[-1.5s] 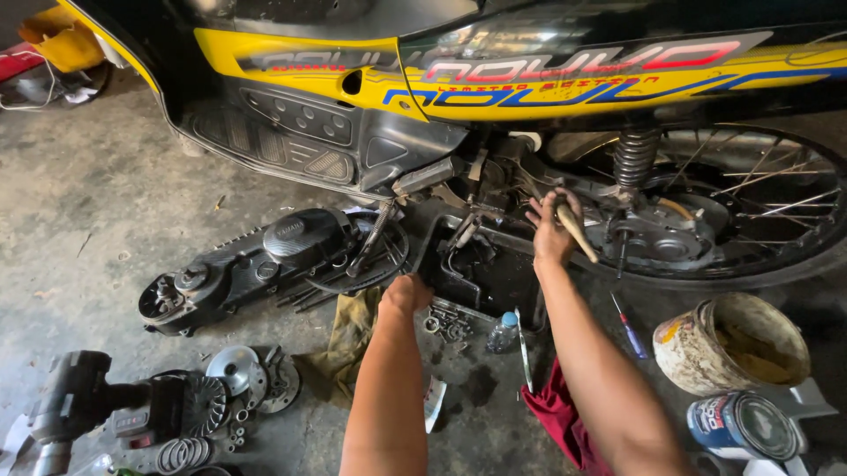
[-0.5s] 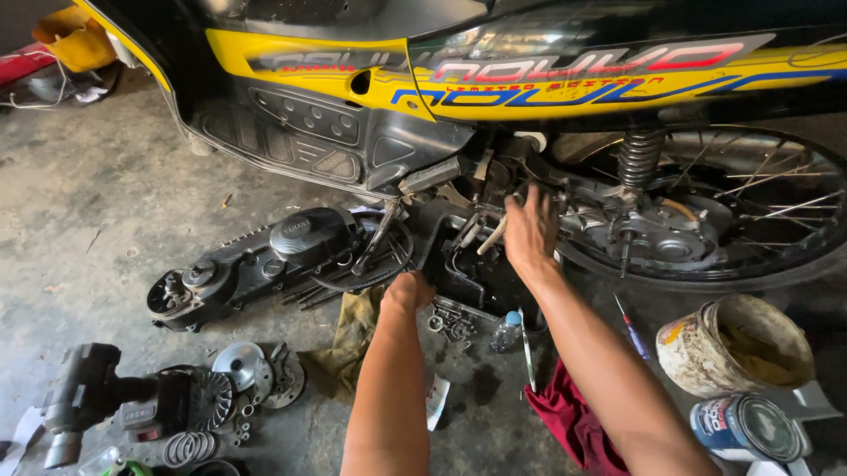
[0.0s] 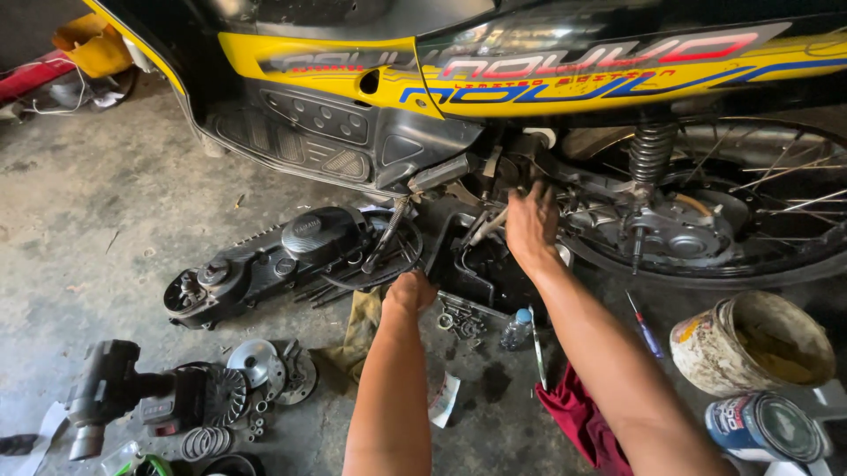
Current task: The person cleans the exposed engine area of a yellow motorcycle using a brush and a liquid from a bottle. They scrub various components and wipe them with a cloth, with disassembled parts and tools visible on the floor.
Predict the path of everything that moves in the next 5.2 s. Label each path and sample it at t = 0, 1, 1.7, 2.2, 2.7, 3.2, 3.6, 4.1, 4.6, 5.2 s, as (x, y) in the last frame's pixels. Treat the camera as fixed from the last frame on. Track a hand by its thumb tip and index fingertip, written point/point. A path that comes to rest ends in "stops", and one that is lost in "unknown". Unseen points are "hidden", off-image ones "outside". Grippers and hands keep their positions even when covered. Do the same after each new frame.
wooden-handled paintbrush: (500, 218) (528, 207) (594, 221) (599, 221) (606, 231) (612, 238) (575, 230) (545, 233) (540, 227) (550, 233)
left hand: (428, 292)/(416, 293) (432, 288)/(420, 291) (436, 289)/(430, 293) (447, 288)/(440, 296) (473, 297)/(469, 308) (482, 288)/(479, 298) (493, 270)/(491, 276) (450, 279)/(449, 279) (439, 284)/(439, 288) (451, 287)/(449, 297)
right hand: (513, 214)/(511, 199) (527, 211)/(528, 196) (574, 192)/(588, 192) (586, 190)/(598, 195) (596, 193)/(613, 198) (602, 203)/(617, 208) (561, 203)/(574, 206) (535, 211)/(545, 211) (524, 207)/(533, 203) (532, 218)/(541, 207)

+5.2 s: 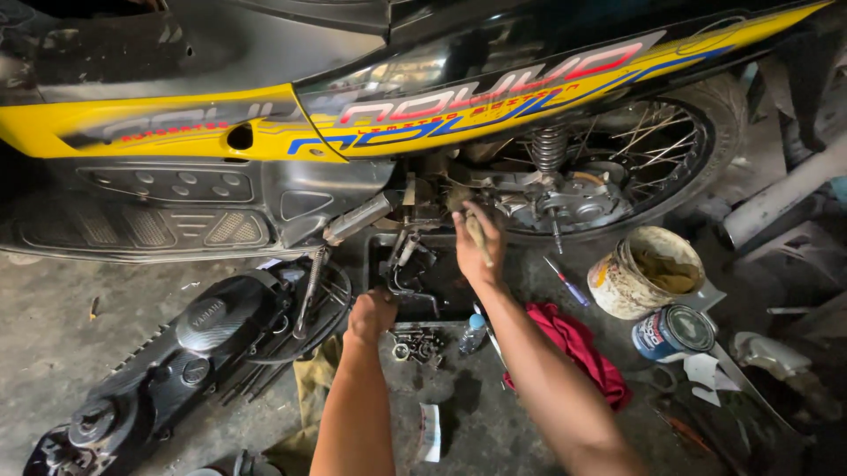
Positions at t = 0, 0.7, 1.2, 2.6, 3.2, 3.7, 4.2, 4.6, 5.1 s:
wooden-handled paintbrush: (474, 227) (494, 238) (494, 234) (504, 223) (501, 222) (496, 221) (501, 224) (503, 221) (503, 217)
right hand: (454, 217)/(460, 205) (483, 218)/(488, 223) (481, 223)/(486, 215) (483, 214)/(498, 201) (483, 208)/(492, 206) (477, 208)/(490, 204) (483, 209)/(494, 208) (484, 204)/(497, 201) (488, 201)/(502, 204)

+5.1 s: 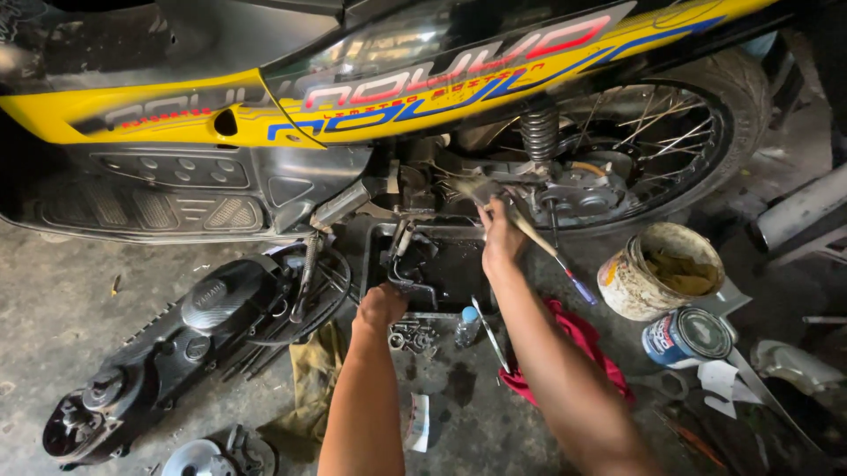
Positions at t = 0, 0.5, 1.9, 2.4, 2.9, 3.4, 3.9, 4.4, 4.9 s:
wooden-handled paintbrush: (508, 213) (508, 219) (522, 207) (508, 209) (494, 200) (501, 196) (498, 199) (477, 200) (490, 199)
right hand: (491, 197)/(507, 198) (494, 197)/(516, 196) (507, 191)/(519, 193) (489, 190)/(503, 189) (505, 197)/(503, 201) (513, 193)/(509, 197) (504, 190)/(504, 195) (481, 188)/(480, 195) (502, 191)/(500, 198)

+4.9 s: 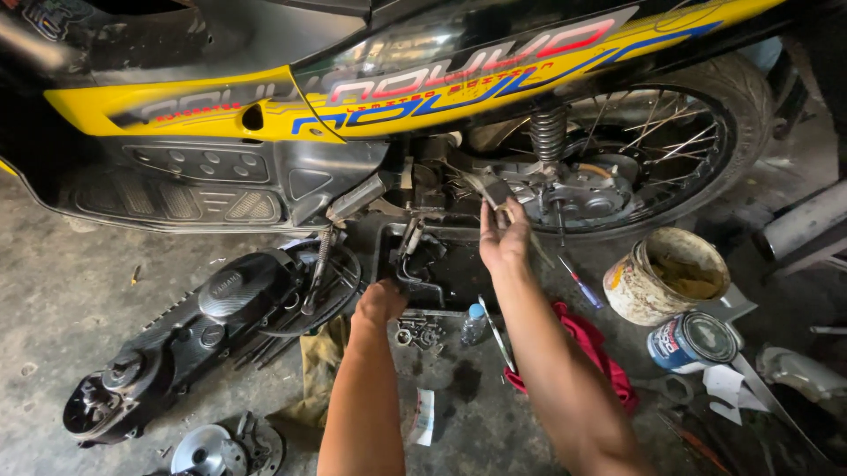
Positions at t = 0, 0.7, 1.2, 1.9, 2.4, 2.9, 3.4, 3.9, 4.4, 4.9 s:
wooden-handled paintbrush: (500, 202) (505, 215) (495, 226) (507, 236) (502, 239) (503, 236) (515, 235) (499, 238) (479, 247) (494, 247)
left hand: (398, 294)/(396, 297) (398, 297)/(392, 301) (400, 300)/(398, 305) (398, 304)/(394, 310) (404, 306)/(402, 316) (402, 309)/(400, 312) (400, 304)/(396, 315) (408, 304)/(406, 314) stops
right hand: (512, 195)/(510, 202) (490, 202)/(506, 188) (478, 216)/(484, 203) (495, 217)/(493, 228) (487, 227)/(506, 216) (484, 221)/(503, 210) (501, 223)/(518, 215) (489, 225)/(511, 221) (463, 242)/(478, 232) (480, 232)/(499, 226)

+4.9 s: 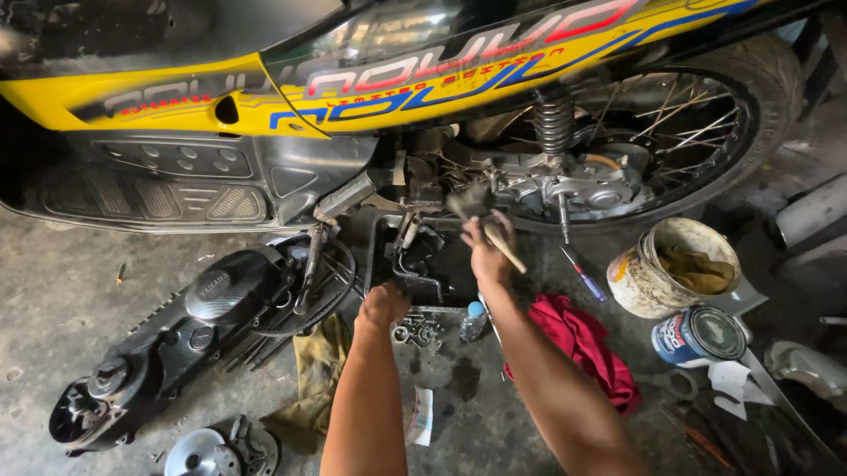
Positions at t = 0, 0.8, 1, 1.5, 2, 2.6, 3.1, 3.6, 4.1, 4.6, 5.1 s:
wooden-handled paintbrush: (488, 231) (487, 229) (485, 229) (486, 224) (476, 225) (466, 235) (468, 234) (462, 230) (472, 218) (485, 204) (466, 228)
right hand: (474, 216)/(493, 210) (469, 212)/(484, 215) (466, 212)/(476, 218) (469, 208)/(480, 216) (469, 225)/(470, 201) (461, 236)/(449, 223) (453, 228)/(441, 209) (453, 232)/(444, 218) (462, 218)/(458, 203) (462, 199)/(464, 182) (458, 233)/(454, 220)

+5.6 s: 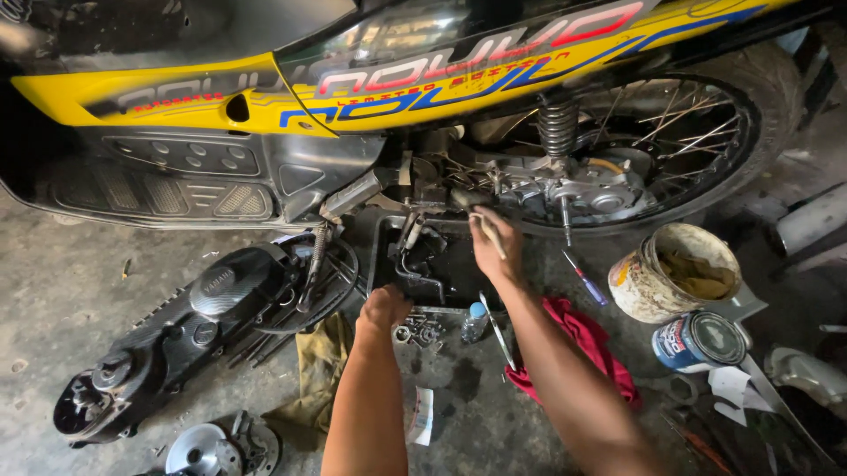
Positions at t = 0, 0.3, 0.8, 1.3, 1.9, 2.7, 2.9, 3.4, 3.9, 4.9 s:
wooden-handled paintbrush: (484, 225) (475, 223) (455, 211) (491, 213) (487, 214) (470, 228) (466, 234) (465, 229) (444, 242) (441, 229)
left hand: (405, 294)/(402, 300) (402, 297)/(397, 303) (395, 300)/(392, 307) (400, 307)/(395, 310) (394, 312)/(390, 317) (394, 316)/(392, 316) (405, 310)/(395, 312) (395, 312)/(391, 320) (401, 305)/(398, 310) (395, 308)/(387, 310)
right hand: (475, 222)/(472, 210) (463, 217)/(463, 208) (442, 207)/(441, 197) (475, 211)/(479, 215) (476, 207)/(473, 217) (460, 220)/(461, 208) (454, 222)/(451, 208) (455, 217)/(450, 199) (446, 246)/(439, 226) (443, 235)/(434, 206)

